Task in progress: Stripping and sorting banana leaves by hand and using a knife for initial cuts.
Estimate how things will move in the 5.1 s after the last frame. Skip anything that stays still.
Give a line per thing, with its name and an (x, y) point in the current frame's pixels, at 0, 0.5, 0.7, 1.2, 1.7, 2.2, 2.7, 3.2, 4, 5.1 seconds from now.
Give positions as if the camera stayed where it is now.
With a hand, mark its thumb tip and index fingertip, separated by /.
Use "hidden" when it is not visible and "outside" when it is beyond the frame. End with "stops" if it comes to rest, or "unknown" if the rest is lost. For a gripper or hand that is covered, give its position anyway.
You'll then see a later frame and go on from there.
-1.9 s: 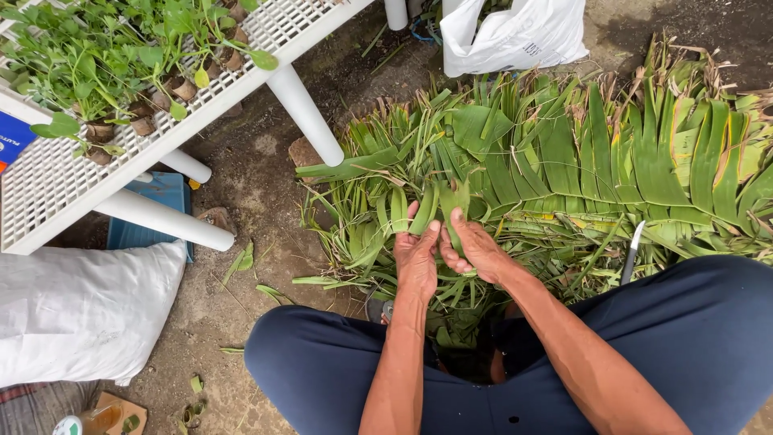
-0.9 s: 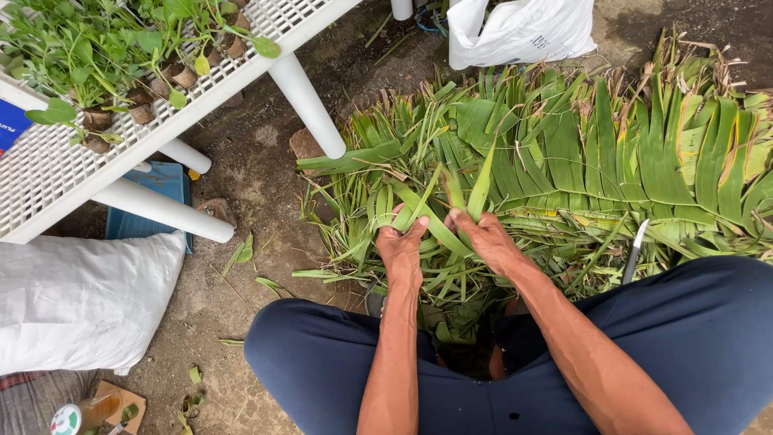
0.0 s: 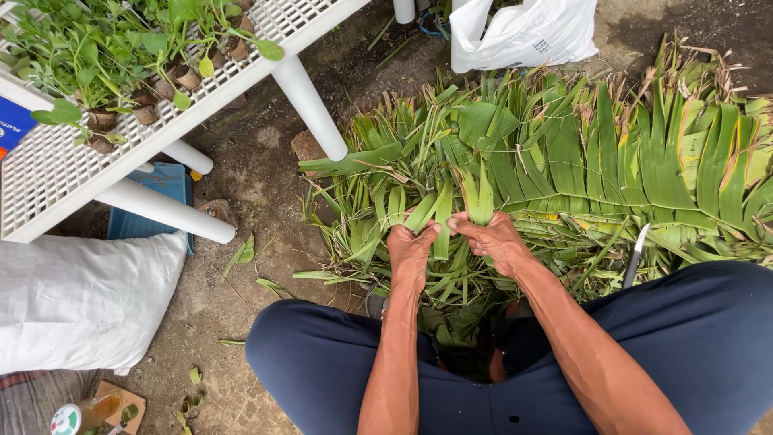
bunch of banana leaf strips: (478, 202) (480, 203) (480, 202) (478, 203) (485, 195) (624, 185) (454, 214) (499, 190) (521, 189) (488, 196)
left hand: (437, 233)/(421, 220) (445, 228)/(426, 215) (445, 233)/(423, 211) (447, 233)/(426, 211) (451, 237)/(438, 216) (412, 224)/(392, 232) (416, 226)/(407, 220) (454, 235)/(441, 230) (445, 227)/(435, 235) (428, 224)/(442, 224)
right hand: (455, 229)/(455, 221) (460, 233)/(459, 225) (462, 236)/(460, 230) (457, 231)/(457, 230) (461, 220)/(463, 220) (594, 171)/(583, 173) (436, 251)/(437, 243) (455, 208)/(462, 210) (498, 197)/(496, 183) (445, 209)/(455, 215)

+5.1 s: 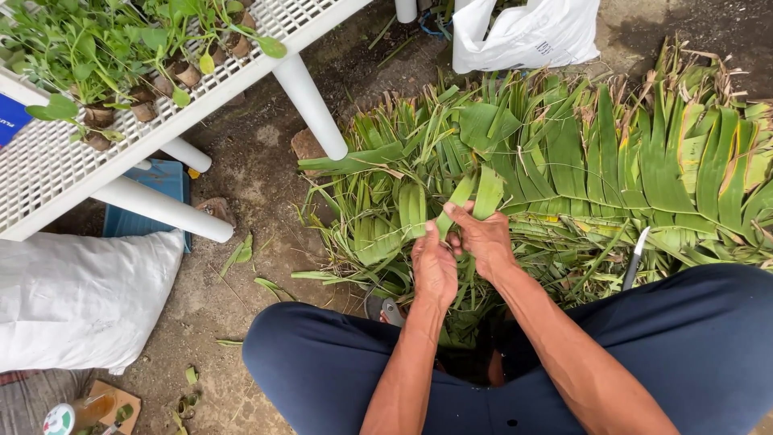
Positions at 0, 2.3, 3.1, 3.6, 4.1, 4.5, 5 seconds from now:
bunch of banana leaf strips: (488, 196) hidden (496, 199) (493, 207) (510, 204) (508, 191) (510, 195)
left hand: (427, 223)/(441, 223) (420, 230)/(415, 236) (418, 228)/(431, 226) (397, 229)/(408, 215) (408, 227)/(426, 217) (417, 229)/(436, 223) (408, 232)/(435, 230)
right hand: (445, 208)/(455, 214) (669, 266)/(700, 176) (465, 221)/(468, 216) (455, 227)/(459, 222) (470, 218)/(471, 222) stops

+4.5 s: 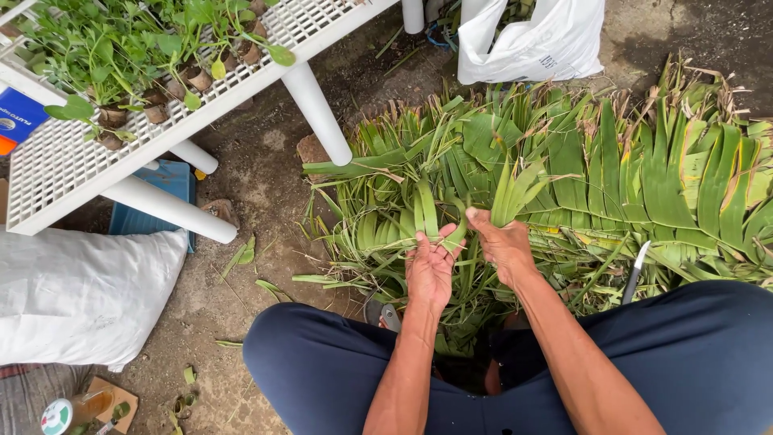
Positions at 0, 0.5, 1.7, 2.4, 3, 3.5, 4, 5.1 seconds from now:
bunch of banana leaf strips: (511, 199) (513, 203) (594, 180) (520, 199) (503, 202) (609, 184) (540, 202) (514, 214)
slit banana leaf section: (408, 224) (411, 227) (405, 227) (418, 225) (407, 234) (383, 232) (422, 220) (414, 233)
left hand: (419, 234)/(438, 229) (411, 236)/(437, 235) (409, 231)/(424, 235) (433, 233)/(453, 233) (415, 233)/(433, 241) (394, 238)/(399, 230) (421, 237)/(435, 236) (431, 238)/(429, 244)
right hand: (472, 219)/(476, 224) (468, 224)/(477, 224) (547, 169)/(543, 176) (496, 199)/(486, 209) (467, 227)/(474, 224) (574, 175)/(571, 177) (533, 187)/(518, 194) (503, 206)/(489, 213)

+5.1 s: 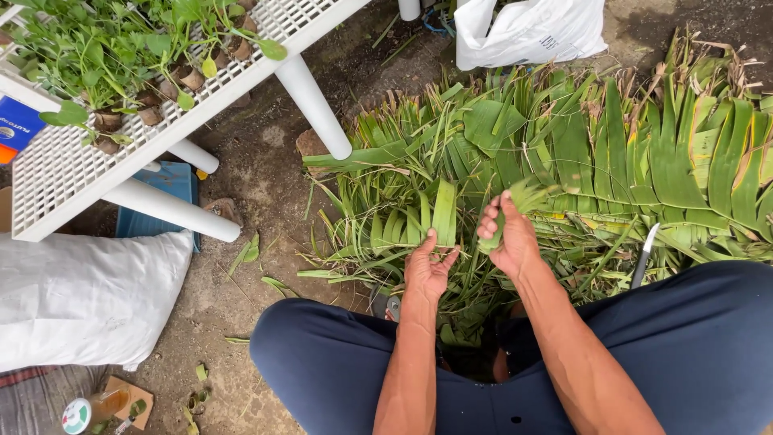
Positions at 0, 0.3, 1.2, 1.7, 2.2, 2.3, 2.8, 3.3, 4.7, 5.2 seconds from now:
bunch of banana leaf strips: (517, 203) (481, 226) (490, 203) (491, 201) (484, 203) (483, 203) (477, 202) (481, 201) (474, 203) (638, 121)
left hand: (434, 230)/(433, 236) (418, 232)/(427, 243) (429, 234)/(428, 240) (431, 234)/(426, 240) (434, 234)/(429, 238) (434, 234)/(428, 238) (435, 235)/(430, 236) (441, 233)/(433, 235) (445, 238)/(432, 233) (434, 235)/(420, 246)
right hand: (506, 195)/(492, 202) (499, 204)/(482, 217) (451, 224)/(455, 220) (455, 218)/(459, 215) (453, 231)/(456, 227) (452, 232)/(455, 228) (449, 233)/(454, 232) (452, 232)/(459, 233) (446, 234)/(455, 233) (587, 108)/(595, 111)

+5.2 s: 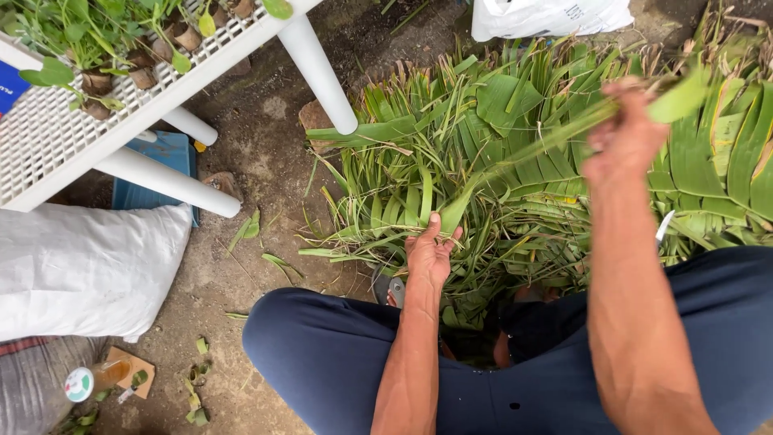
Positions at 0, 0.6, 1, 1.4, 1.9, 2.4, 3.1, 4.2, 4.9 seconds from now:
bunch of banana leaf strips: (670, 103) (678, 171) (535, 153) (502, 181) (521, 189) (670, 150) (551, 171) (490, 182) (506, 182)
left hand: (440, 217)/(425, 228) (415, 218)/(415, 224) (432, 212)/(421, 222) (437, 214)/(434, 220) (433, 216)/(446, 209) (434, 221)/(439, 216) (439, 221)/(441, 222) (427, 215)/(423, 225) (427, 219)/(429, 220)
right hand: (614, 86)/(624, 89) (709, 189)/(669, 163) (492, 180)/(494, 191) (455, 205)/(467, 205) (477, 194)/(487, 198) (612, 134)/(607, 144) (517, 171)/(518, 183) (463, 214)/(466, 217) (465, 198)/(474, 200)

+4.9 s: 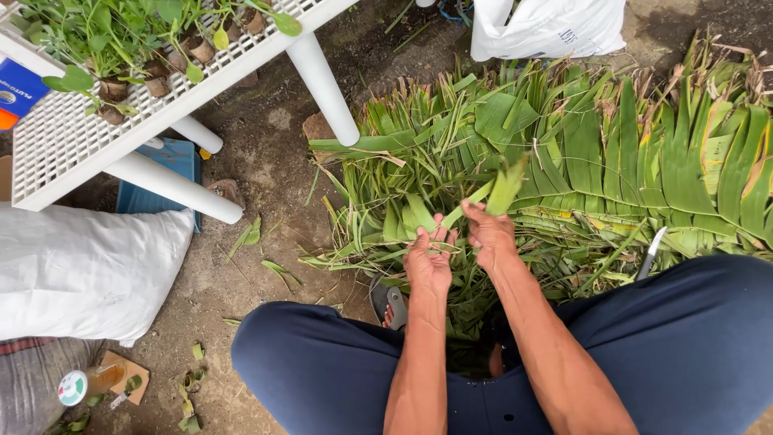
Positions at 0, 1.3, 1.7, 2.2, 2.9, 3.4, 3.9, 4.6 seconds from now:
bunch of banana leaf strips: (504, 191) (491, 194) (487, 195) (496, 194) (507, 200) (496, 191) (562, 178) (484, 220)
left hand: (426, 226)/(429, 227) (425, 237)/(430, 239) (461, 240)/(448, 233) (463, 244)/(453, 241) (432, 227)/(439, 224) (422, 223)/(427, 222) (400, 225)/(414, 214) (423, 233)/(425, 233)
right hand: (463, 206)/(472, 208) (461, 211)/(467, 210) (458, 205)/(465, 217) (479, 189)/(472, 208) (490, 198)/(479, 213) (461, 209)/(467, 206) (532, 173)/(530, 178) (471, 202)/(465, 220)

